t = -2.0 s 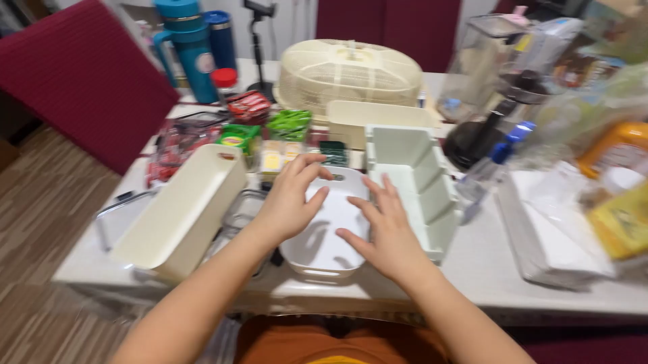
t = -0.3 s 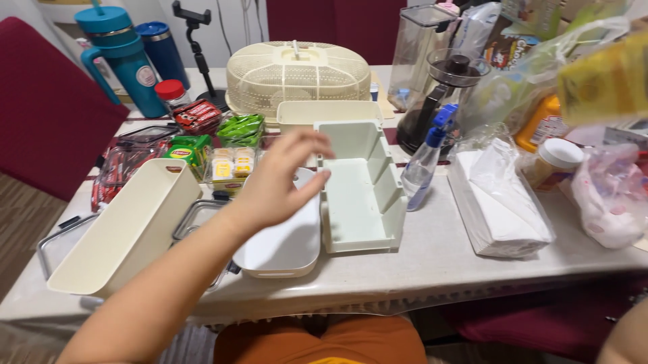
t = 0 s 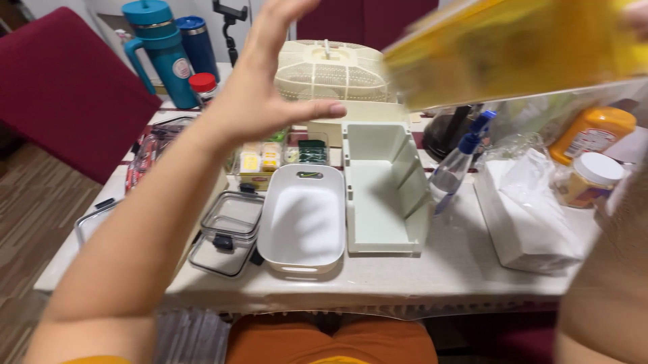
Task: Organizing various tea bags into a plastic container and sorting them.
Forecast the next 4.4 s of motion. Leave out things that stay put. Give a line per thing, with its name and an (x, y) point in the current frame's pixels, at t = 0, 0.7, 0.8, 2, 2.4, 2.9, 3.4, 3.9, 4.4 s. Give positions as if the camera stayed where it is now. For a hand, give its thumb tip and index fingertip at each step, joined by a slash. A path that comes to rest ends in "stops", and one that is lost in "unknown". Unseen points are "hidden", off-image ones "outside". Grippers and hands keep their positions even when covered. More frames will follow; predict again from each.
clear rectangular plastic container: hidden (282, 124) (284, 114) (271, 106) (269, 116) (276, 118) (281, 123) stops
left hand: (333, 113)/(310, 11) (279, 163)/(295, 79) (276, 157)/(292, 75) (265, 148)/(298, 76) (273, 152)/(282, 81) (277, 155)/(277, 83) (282, 162)/(275, 89) (285, 165)/(281, 94) (284, 167)/(277, 95)

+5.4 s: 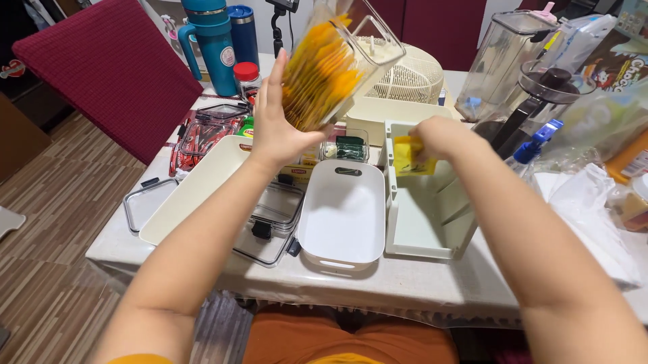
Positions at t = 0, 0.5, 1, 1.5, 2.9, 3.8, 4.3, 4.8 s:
clear rectangular plastic container: (329, 73) (322, 75) (322, 84) (323, 87) (311, 94) (328, 118) (334, 121) (339, 122)
left hand: (329, 132)/(283, 51) (329, 130)/(268, 61) (331, 136)/(271, 66) (332, 140)/(275, 71) (327, 154)/(267, 95) (330, 179)/(285, 102) (329, 180)/(292, 100) (332, 178)/(300, 94)
right hand: (425, 164)/(414, 135) (414, 171)/(409, 142) (417, 156)/(415, 138) (426, 138)/(422, 134) (428, 139)/(431, 129) (334, 103)/(327, 98) (345, 106)/(340, 92) (355, 109)/(345, 97)

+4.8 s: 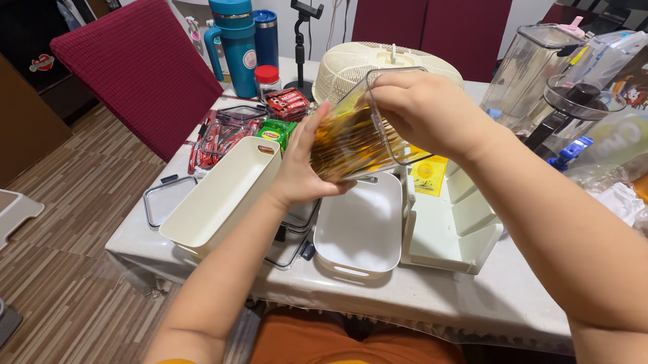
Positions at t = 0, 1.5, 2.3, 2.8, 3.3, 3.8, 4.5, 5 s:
clear rectangular plastic container: (362, 129) (349, 105) (352, 104) (350, 103) (357, 107) (371, 126) (390, 176) (389, 175)
bunch of yellow tea bags: hidden (428, 178) (429, 178) (427, 173) (427, 164) (429, 166) (447, 146) (447, 146)
left hand: (352, 184)/(327, 101) (342, 165)/(299, 89) (348, 165)/(301, 94) (352, 164)/(299, 98) (352, 173)/(308, 103) (358, 186)/(339, 114) (369, 195)/(371, 130) (370, 194)/(369, 128)
right hand: (381, 117)/(372, 106) (427, 174)/(423, 156) (418, 196)/(451, 150) (415, 203)/(446, 157) (414, 186)/(445, 156) (418, 189)/(452, 158) (417, 170)/(406, 153) (410, 178)/(391, 153)

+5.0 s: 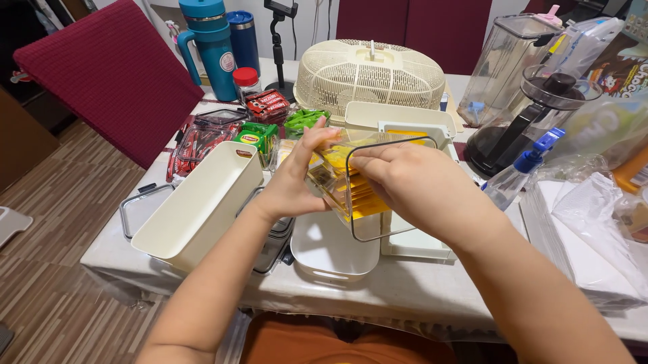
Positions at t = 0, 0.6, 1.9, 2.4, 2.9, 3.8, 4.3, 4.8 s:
clear rectangular plastic container: (359, 180) (360, 179) (334, 113) (325, 103) (328, 105) (339, 112) (342, 117) (358, 164)
bunch of yellow tea bags: hidden (370, 186) (480, 103) (407, 177) (407, 181) (406, 169) (408, 175) hidden
left hand: (344, 200)/(335, 134) (338, 201)/(334, 133) (315, 166)/(289, 98) (320, 161)/(279, 94) (322, 164)/(278, 97) (332, 169)/(293, 104) (331, 174)/(296, 106) (338, 189)/(323, 124)
right hand: (377, 183)/(357, 159) (381, 175)/(356, 163) (488, 108)/(476, 101) (409, 161)/(404, 155) (396, 204)/(421, 158) (397, 207)/(398, 197) (394, 203)/(398, 197) (400, 178)/(407, 162)

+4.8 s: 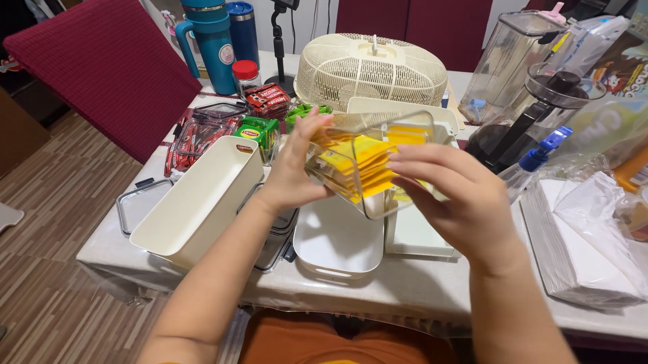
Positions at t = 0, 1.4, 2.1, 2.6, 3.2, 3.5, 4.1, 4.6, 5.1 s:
clear rectangular plastic container: (362, 160) (375, 171) (317, 94) (328, 97) (338, 101) (342, 99) (342, 102) (343, 105) (364, 156)
bunch of yellow tea bags: hidden (377, 187) (467, 163) (420, 199) (414, 205) (410, 209) (413, 197) (409, 199) (414, 218)
left hand: (342, 186)/(328, 119) (346, 192)/(346, 128) (308, 152)/(272, 86) (322, 158)/(279, 90) (328, 159)/(288, 91) (331, 160)/(292, 91) (331, 161)/(291, 92) (332, 164)/(294, 94) (335, 183)/(329, 114)
right hand: (408, 175)/(417, 159) (383, 174)/(369, 164) (507, 145)/(490, 129) (421, 175)/(406, 163) (416, 184)/(421, 167) (432, 218)/(427, 202) (427, 204)/(429, 201) (403, 214)/(420, 193) (397, 179)/(398, 146)

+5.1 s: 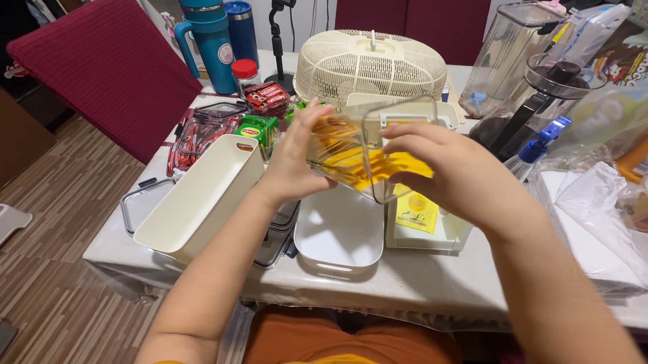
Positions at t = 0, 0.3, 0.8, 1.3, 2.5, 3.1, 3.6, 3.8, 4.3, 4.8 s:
clear rectangular plastic container: (364, 150) (370, 155) (370, 150) (367, 135) (332, 85) (338, 84) (340, 85) (339, 85) (337, 87) (342, 90)
bunch of yellow tea bags: (395, 165) (368, 168) (357, 158) (394, 113) (413, 210) (407, 189) (405, 172) (405, 166) (404, 166) (409, 172)
left hand: (337, 177)/(328, 108) (337, 182)/(338, 113) (336, 181)/(337, 111) (334, 174)/(328, 100) (322, 148)/(284, 76) (328, 150)/(289, 78) stops
right hand: (397, 171)/(397, 138) (381, 186)/(359, 158) (374, 178)/(362, 163) (415, 110)/(402, 98) (409, 219)/(417, 176) (404, 217)/(427, 161) (400, 190)/(430, 133) (401, 184)/(427, 127) (395, 191)/(417, 131) (414, 157)/(442, 132)

